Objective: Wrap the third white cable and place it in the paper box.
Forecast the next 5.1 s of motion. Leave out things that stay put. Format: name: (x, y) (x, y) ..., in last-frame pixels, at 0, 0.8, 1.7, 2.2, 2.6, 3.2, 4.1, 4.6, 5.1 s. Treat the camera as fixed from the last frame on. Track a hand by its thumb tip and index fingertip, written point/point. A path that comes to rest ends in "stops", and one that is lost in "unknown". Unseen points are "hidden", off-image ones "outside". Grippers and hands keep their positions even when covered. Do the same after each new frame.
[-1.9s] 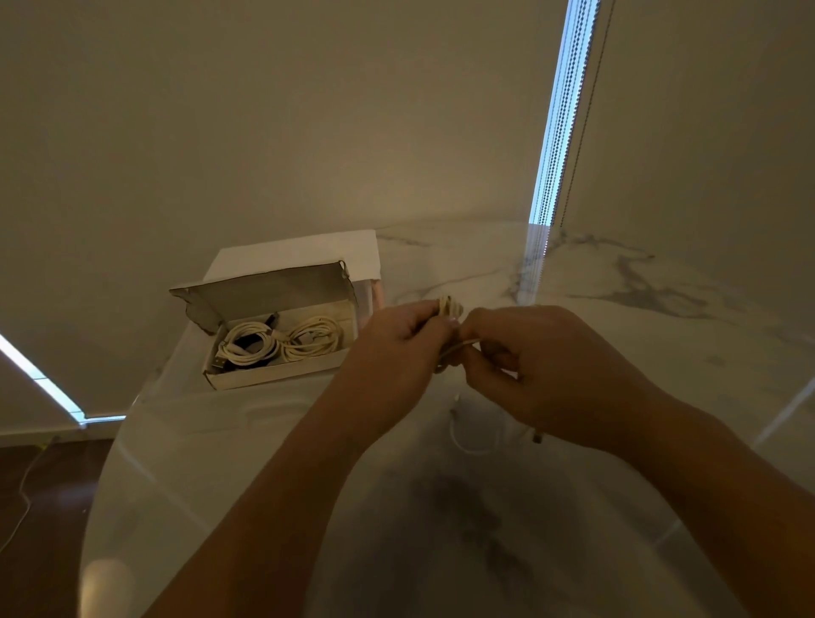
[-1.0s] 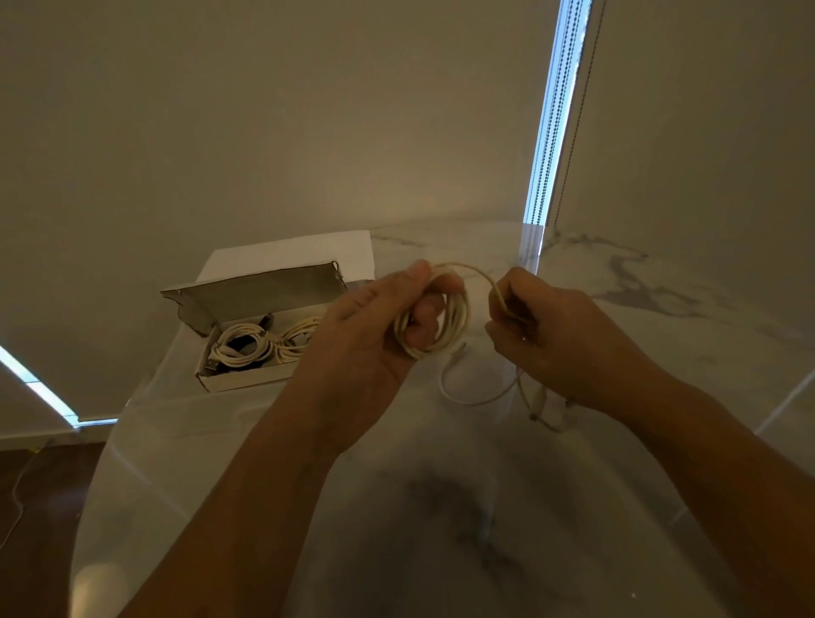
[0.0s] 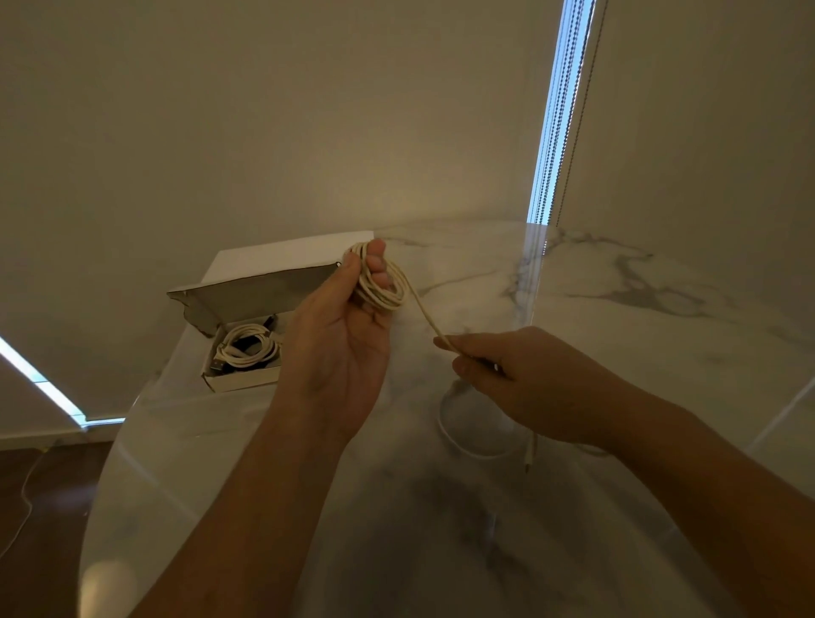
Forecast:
long cream-white cable: (385, 283) (440, 312) (432, 308) (403, 285) (435, 333) (400, 280) (409, 295) (440, 340) (448, 335)
short white USB cable: (486, 456) (550, 463) (542, 397) stops
left hand: (356, 258)/(374, 250) (446, 315)/(457, 333) (432, 300)/(455, 285) (391, 271)/(412, 260) (424, 302)/(456, 318) (366, 256)/(404, 246) (408, 285)/(431, 281) (447, 332)/(466, 344) (466, 356)/(473, 358)
right hand: (455, 355)/(428, 329) (469, 339)/(455, 343) (477, 327)/(481, 327) (476, 337)/(484, 340) (514, 286)/(508, 307) (465, 343)/(474, 353) (444, 396)/(444, 385) (460, 357)/(468, 343) (475, 335)/(491, 334)

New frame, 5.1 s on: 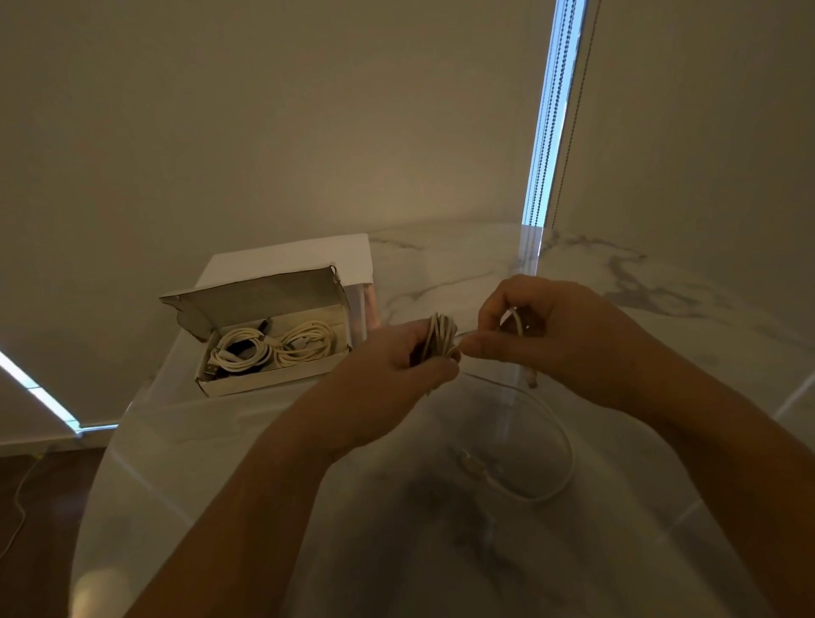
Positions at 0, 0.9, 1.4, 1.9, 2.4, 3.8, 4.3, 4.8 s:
long cream-white cable: (441, 338) (489, 376) (482, 345) (464, 325) (484, 333) (475, 331) (454, 323) (444, 319)
left hand: (459, 358)/(466, 360) (492, 360)/(517, 364) (475, 328)/(495, 340) (439, 297)/(468, 308) (457, 314)/(487, 315) (458, 313)/(481, 310) (430, 305)/(458, 310) (427, 293)/(453, 307)
right hand: (467, 338)/(484, 336) (512, 277)/(516, 250) (513, 281)/(514, 281) (501, 295)/(494, 289) (504, 295)/(496, 277) (468, 356)/(451, 309) (463, 333)/(482, 288) (481, 298)/(485, 294)

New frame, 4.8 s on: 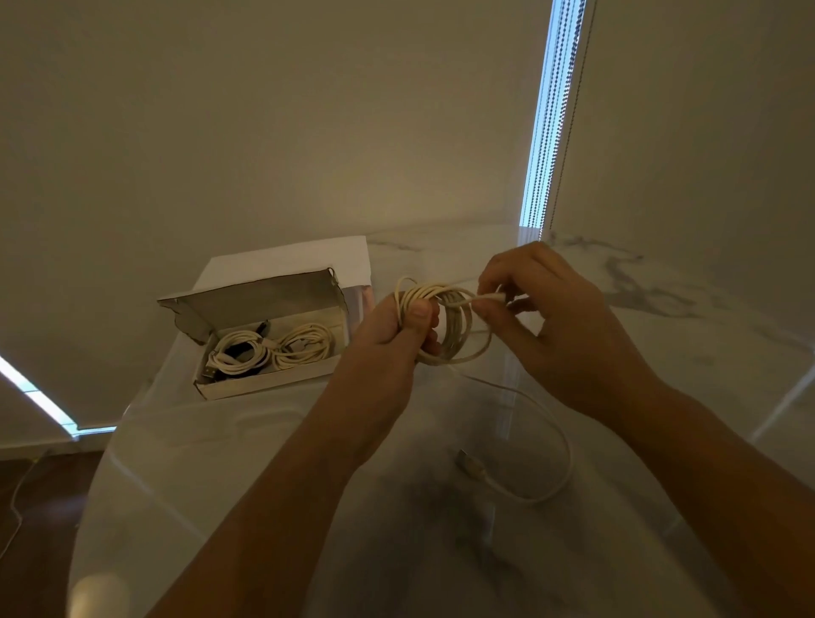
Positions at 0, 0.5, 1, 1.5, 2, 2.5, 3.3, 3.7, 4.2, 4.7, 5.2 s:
long cream-white cable: (443, 321) (458, 329) (476, 320) (431, 303) (450, 308) (448, 309) (451, 309) (436, 309) (417, 311) (431, 308) (385, 321)
left hand: (426, 295)/(452, 309) (434, 305)/(444, 308) (459, 306)/(459, 277) (409, 287)/(411, 258) (425, 298)/(423, 265) (422, 295)/(420, 261) (420, 300)/(417, 256) (412, 295)/(398, 255) (391, 287)/(382, 255) (401, 293)/(396, 274) (358, 292)/(362, 310)
right hand: (480, 300)/(484, 296) (541, 254)/(545, 245) (584, 226)/(588, 221) (542, 267)/(540, 258) (479, 314)/(480, 309) (470, 311)/(444, 311) (451, 311)/(429, 324) (440, 335)/(447, 327) (427, 358)/(428, 348) (455, 321)/(447, 314) (412, 314)/(413, 318)

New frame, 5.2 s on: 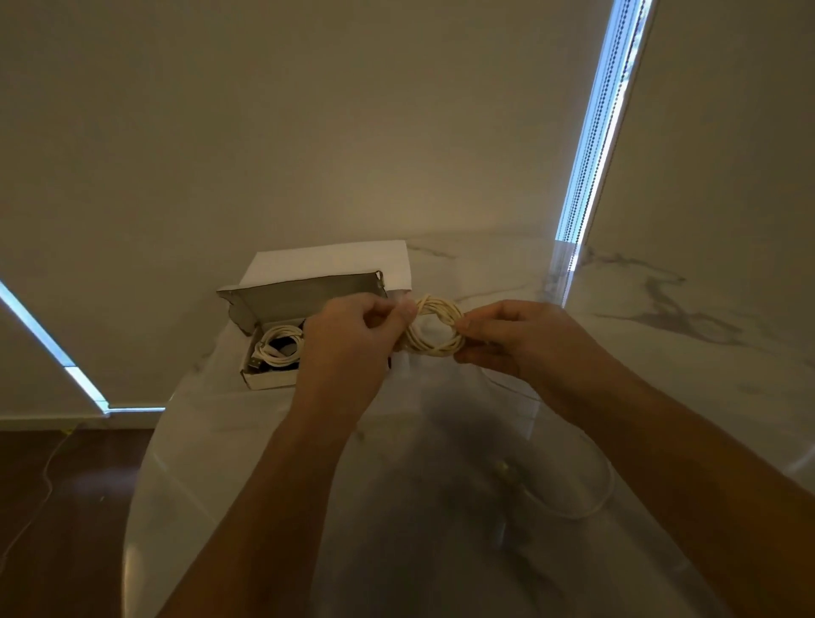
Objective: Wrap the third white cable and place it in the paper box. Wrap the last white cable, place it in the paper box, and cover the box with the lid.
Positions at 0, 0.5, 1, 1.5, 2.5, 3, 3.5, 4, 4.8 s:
long cream-white cable: (434, 326) (347, 325) (338, 334) (346, 334) stops
short white USB cable: (607, 471) (607, 471) (607, 471) (607, 471) (563, 414) (558, 406) (584, 388) (479, 343) (552, 304)
left hand: (410, 297)/(411, 314) (309, 289)/(311, 323) (304, 291)/(305, 326) (328, 285)/(329, 319) (511, 347)/(524, 355) (504, 344)/(522, 360) (507, 328)/(547, 321) (437, 291)/(440, 257) (492, 324)/(518, 331)
right hand: (461, 321)/(459, 325) (367, 311)/(381, 323) (360, 312)/(372, 315) (356, 311)/(361, 316) (542, 331)/(558, 338) (534, 339)/(519, 301) (537, 325)/(524, 335) (481, 385)/(453, 371) (583, 285)/(555, 290)

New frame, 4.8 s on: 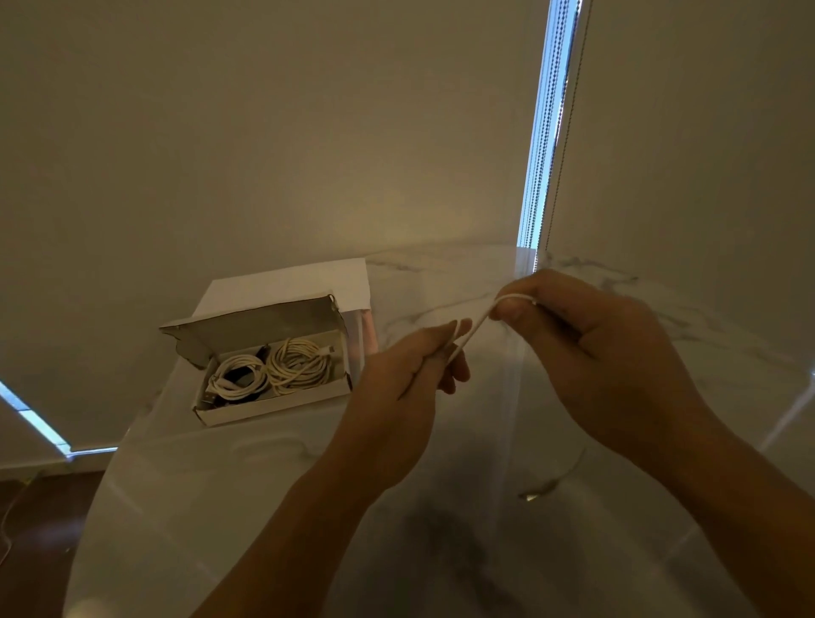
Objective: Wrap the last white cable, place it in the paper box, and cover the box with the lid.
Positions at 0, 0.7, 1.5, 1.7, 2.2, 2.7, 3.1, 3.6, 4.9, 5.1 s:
short white USB cable: (478, 326) (465, 342) (405, 335) (394, 343) (456, 369) (474, 360) (461, 361) (464, 353) (462, 349) (437, 340)
left hand: (439, 343)/(467, 347) (438, 347)/(479, 352) (399, 326)/(413, 303) (383, 323)/(401, 307) (433, 365)/(464, 376) (454, 367)/(494, 375) (439, 356)/(470, 368) (440, 348)/(470, 353) (432, 344)/(464, 343) (408, 335)/(437, 342)
right hand: (511, 303)/(490, 307) (516, 307)/(503, 322) (441, 389)/(435, 401) (426, 415)/(405, 394) (485, 357)/(489, 361) (512, 322)/(506, 325) (535, 308)/(523, 310) (512, 316)/(496, 318) (454, 382)/(441, 346) (469, 377)/(460, 338)

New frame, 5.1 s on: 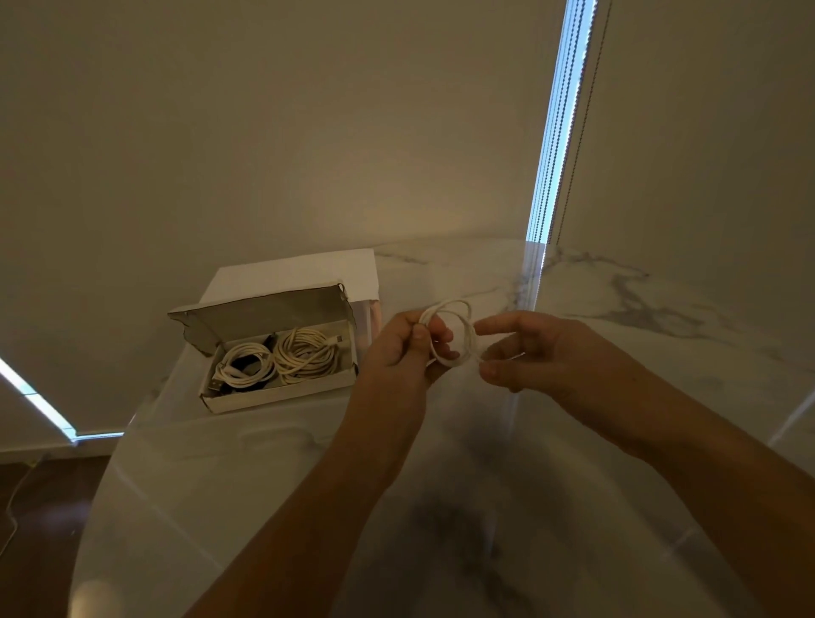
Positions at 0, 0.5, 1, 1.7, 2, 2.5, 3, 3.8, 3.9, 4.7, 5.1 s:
short white USB cable: (450, 331) (445, 331) (448, 328) (454, 327) (455, 330) (455, 332) (468, 330) (481, 338) (484, 331) (460, 330) (417, 310)
left hand: (419, 326)/(449, 333) (415, 320)/(442, 319) (420, 320)/(448, 315) (430, 326)/(454, 329) (433, 329)/(458, 320) (427, 331)/(452, 324) (441, 330)/(466, 319) (449, 326)/(481, 326) (470, 332)/(484, 326) (448, 334)/(448, 314) (402, 313)/(388, 298)
right hand: (481, 370)/(473, 330) (536, 309)/(522, 309) (534, 328)/(523, 325) (497, 339)/(487, 335) (486, 345)/(478, 336) (480, 349)/(470, 347) (485, 343)/(470, 371) (481, 345)/(459, 374) (485, 344)/(467, 374) (470, 343)/(475, 367) (439, 318)/(432, 344)

